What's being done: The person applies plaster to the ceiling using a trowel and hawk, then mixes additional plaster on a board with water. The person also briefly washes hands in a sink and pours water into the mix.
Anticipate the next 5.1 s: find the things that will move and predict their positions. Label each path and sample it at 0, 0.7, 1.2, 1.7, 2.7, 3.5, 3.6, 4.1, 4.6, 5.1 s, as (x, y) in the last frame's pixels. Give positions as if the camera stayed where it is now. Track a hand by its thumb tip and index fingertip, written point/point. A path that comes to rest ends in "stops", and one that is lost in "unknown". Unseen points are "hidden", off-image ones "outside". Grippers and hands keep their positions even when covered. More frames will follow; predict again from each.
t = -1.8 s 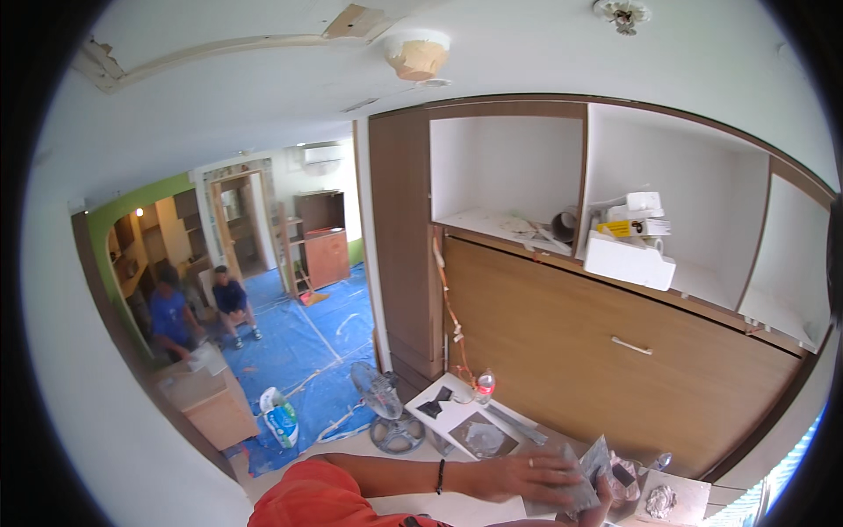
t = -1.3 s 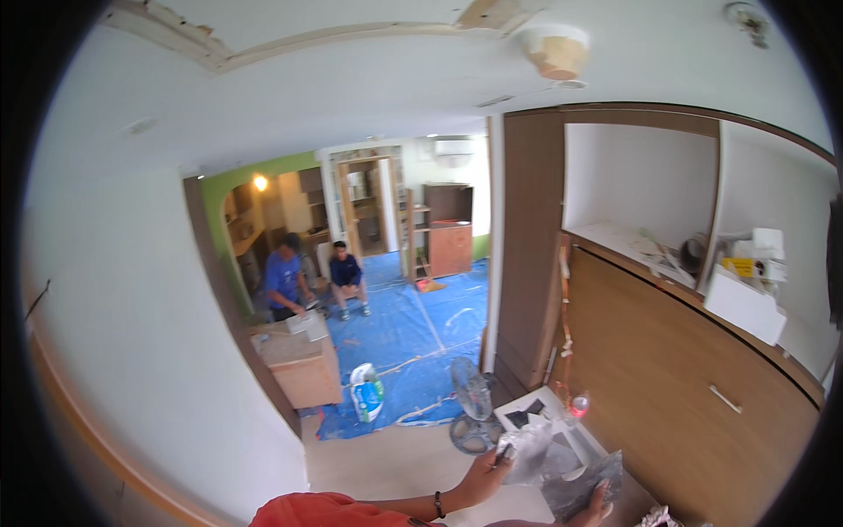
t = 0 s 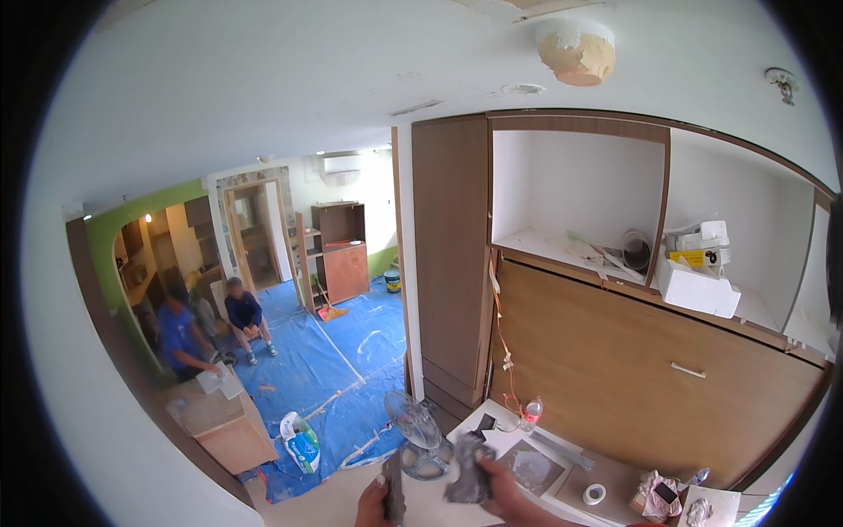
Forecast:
smooth grey metal scraper blade: (393, 485) (388, 465) (392, 447) (410, 100) (444, 21) (437, 26) (437, 21) (442, 25) (406, 52) (503, 391)
dark plaster-stained metal scraper blade: (470, 470) (478, 401) (449, 441) (489, 455) (525, 450) (521, 452) (518, 451) (521, 447) (511, 445) (480, 393)
left hand: (380, 483)/(399, 481) (376, 468)/(366, 451) (373, 445)/(368, 432) (398, 133)/(453, 96) (457, 42)/(489, 19) (448, 45)/(486, 20) (455, 40)/(487, 15) (449, 49)/(484, 24) (406, 73)/(447, 46) (499, 426)/(522, 405)
right hand: (478, 453)/(464, 452) (506, 385)/(496, 375) (435, 429)/(437, 442) (494, 446)/(489, 447) (531, 455)/(527, 458) (530, 454)/(526, 454) (527, 453)/(522, 455) (528, 451)/(520, 454) (520, 450)/(511, 457) (489, 388)/(464, 388)

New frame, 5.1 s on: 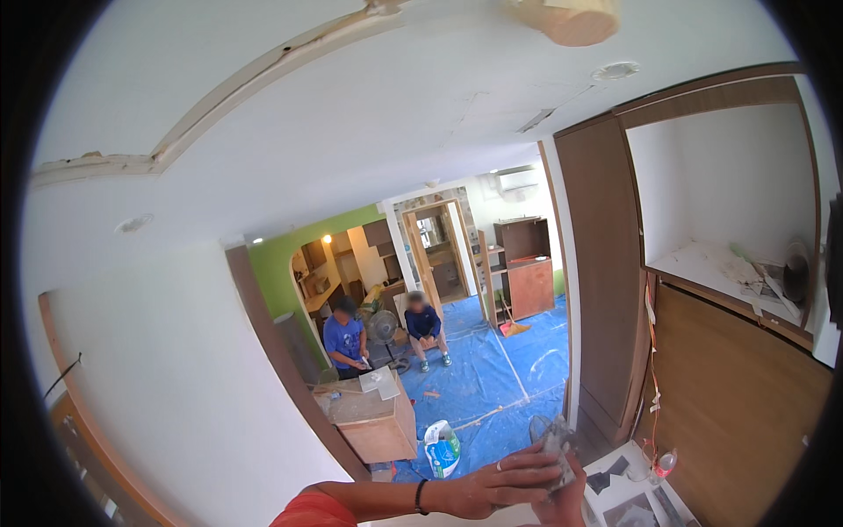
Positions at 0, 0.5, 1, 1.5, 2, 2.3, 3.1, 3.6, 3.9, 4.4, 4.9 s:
smooth grey metal scraper blade: (543, 464) (391, 421) (417, 412) (418, 68) (408, 50) (408, 38) (401, 31) (504, 314) (537, 441) (469, 453) (475, 407)
dark plaster-stained metal scraper blade: (562, 448) (523, 400) (478, 437) (590, 488) (592, 496) (586, 493) (581, 492) (562, 466) (560, 429) (572, 427) (547, 430)
left hand: (524, 497)/(547, 488) (372, 428)/(374, 401) (391, 401)/(398, 387) (435, 88)/(470, 41) (441, 69)/(456, 25) (441, 55)/(457, 10) (427, 51)/(451, 10) (485, 319)/(479, 282) (521, 461)/(540, 447) (448, 444)/(456, 425) (454, 402)/(457, 384)
right hand: (572, 446)/(550, 438) (554, 394)/(539, 378) (478, 425)/(473, 426) (607, 480)/(606, 473) (600, 498)/(590, 510) (592, 498)/(584, 507) (582, 499)/(574, 501) (590, 458)/(580, 445) (571, 420)/(551, 412) (600, 424)/(593, 416) (558, 431)/(553, 421)

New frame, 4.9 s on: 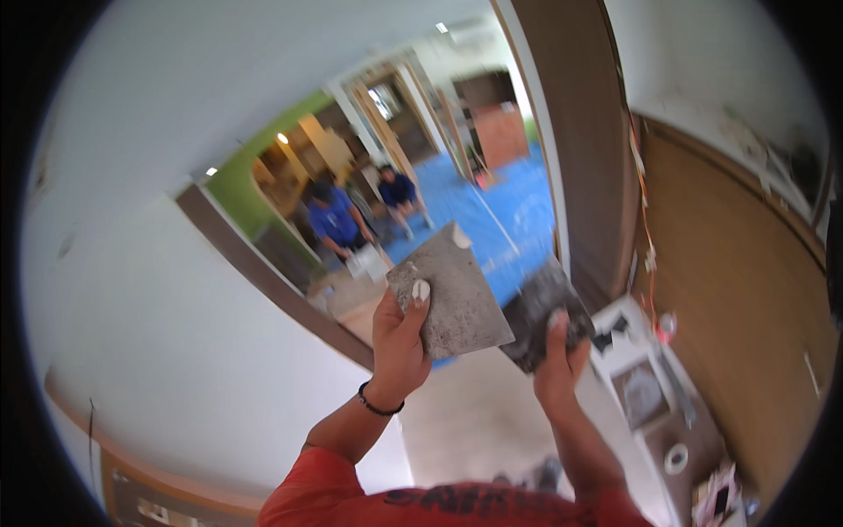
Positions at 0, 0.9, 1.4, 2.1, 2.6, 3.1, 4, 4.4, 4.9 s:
smooth grey metal scraper blade: (449, 294) hidden hidden hidden hidden outside (464, 393) (336, 347) (341, 339)
dark plaster-stained metal scraper blade: (544, 314) (584, 379) (581, 379) (587, 380) (587, 377) (585, 385) (514, 367) (469, 287) (385, 342)
right hand: (557, 315)/(549, 300) (596, 374)/(592, 372) (591, 377)/(589, 373) (600, 377)/(591, 376) (603, 376)/(593, 371) (604, 379)/(589, 379) (516, 360)/(509, 348) (501, 291)/(507, 263) (374, 345)/(382, 338)

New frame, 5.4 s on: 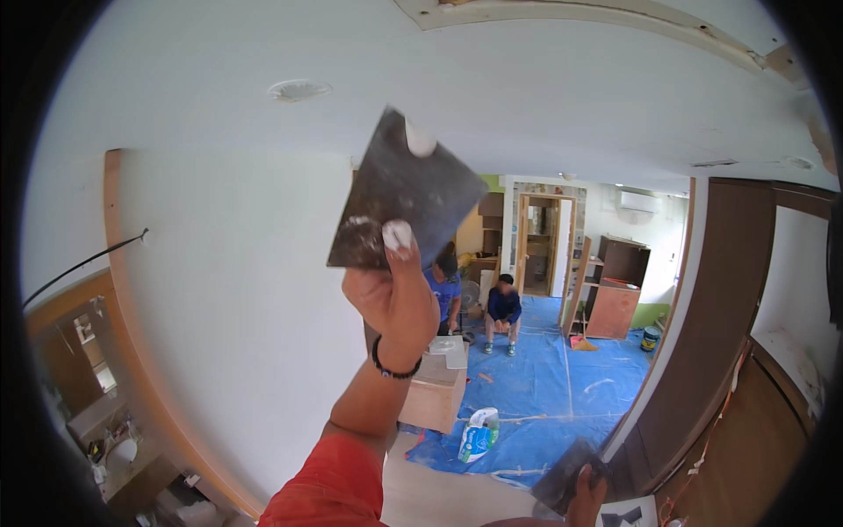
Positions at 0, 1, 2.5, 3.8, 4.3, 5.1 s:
smooth grey metal scraper blade: (402, 198) (363, 18) (530, 403) outside outside outside
dark plaster-stained metal scraper blade: (566, 477) (575, 491) (583, 519) outside outside outside
left hand: (404, 247)/(396, 227) (370, 40)/outside (506, 413)/(507, 393) outside outside outside
right hand: (584, 475)/(583, 468) (572, 504)/(594, 487) (609, 514)/(597, 501) outside outside outside

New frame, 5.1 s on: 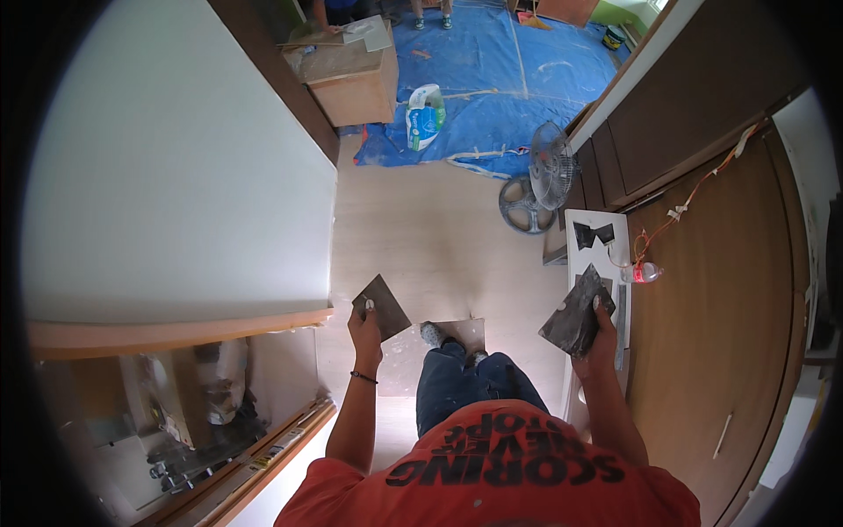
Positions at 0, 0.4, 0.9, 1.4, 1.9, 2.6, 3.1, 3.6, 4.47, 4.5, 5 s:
smooth grey metal scraper blade: (381, 307) (324, 304) (383, 289) (555, 322) (565, 335) (548, 282) (426, 205) (362, 139) (333, 92) stops
dark plaster-stained metal scraper blade: (577, 312) (548, 260) (562, 251) (622, 353) (619, 357) (633, 307) (554, 194) (487, 120) (437, 78) (435, 76) (417, 61)
brown plaster-smeared mixing board: (592, 313) (592, 313) (592, 313) (592, 313) (592, 313) (578, 265) (441, 167) (369, 105) (335, 66) stops
left hand: (372, 305)/(374, 298) (312, 306)/(309, 300) (375, 294)/(368, 280) (558, 317)/(557, 319) (565, 330)/(564, 328) (554, 274)/(551, 265) (422, 200)/(420, 194) (358, 138)/(354, 135) (330, 90)/(328, 90) stops
right hand: (598, 301)/(583, 290) (564, 246)/(551, 243) (574, 247)/(566, 240) (631, 359)/(629, 350) (626, 360)/(623, 352) (642, 309)/(639, 299) (566, 184)/(559, 180) (494, 114)/(487, 113) (443, 70)/(444, 72) (440, 69)/(441, 72) (422, 55)/(422, 58)

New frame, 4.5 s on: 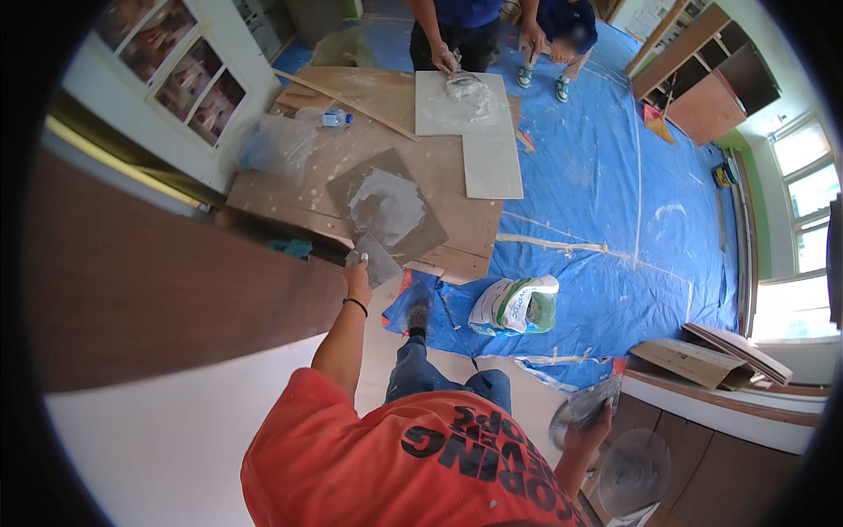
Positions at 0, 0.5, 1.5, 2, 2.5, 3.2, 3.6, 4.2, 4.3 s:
smooth grey metal scraper blade: (374, 261) (384, 256) (533, 298) (514, 305) hidden hidden hidden hidden hidden
dark plaster-stained metal scraper blade: (594, 401) (588, 376) (555, 407) (497, 404) (489, 396) (490, 412) (496, 407) stops
left hand: (365, 256)/(361, 250) (372, 249)/(373, 244) (530, 305)/(527, 300) (504, 310)/(499, 308) (502, 299)/(498, 293) (507, 310)/(506, 306) (504, 318)/(502, 312) (497, 314)/(497, 307) (498, 324)/(494, 321)
right hand: (610, 401)/(606, 387) (607, 379)/(599, 363) (566, 409)/(561, 401) (505, 406)/(498, 398) (497, 396)/(492, 389) (498, 409)/(491, 402) (506, 405)/(498, 398) stops

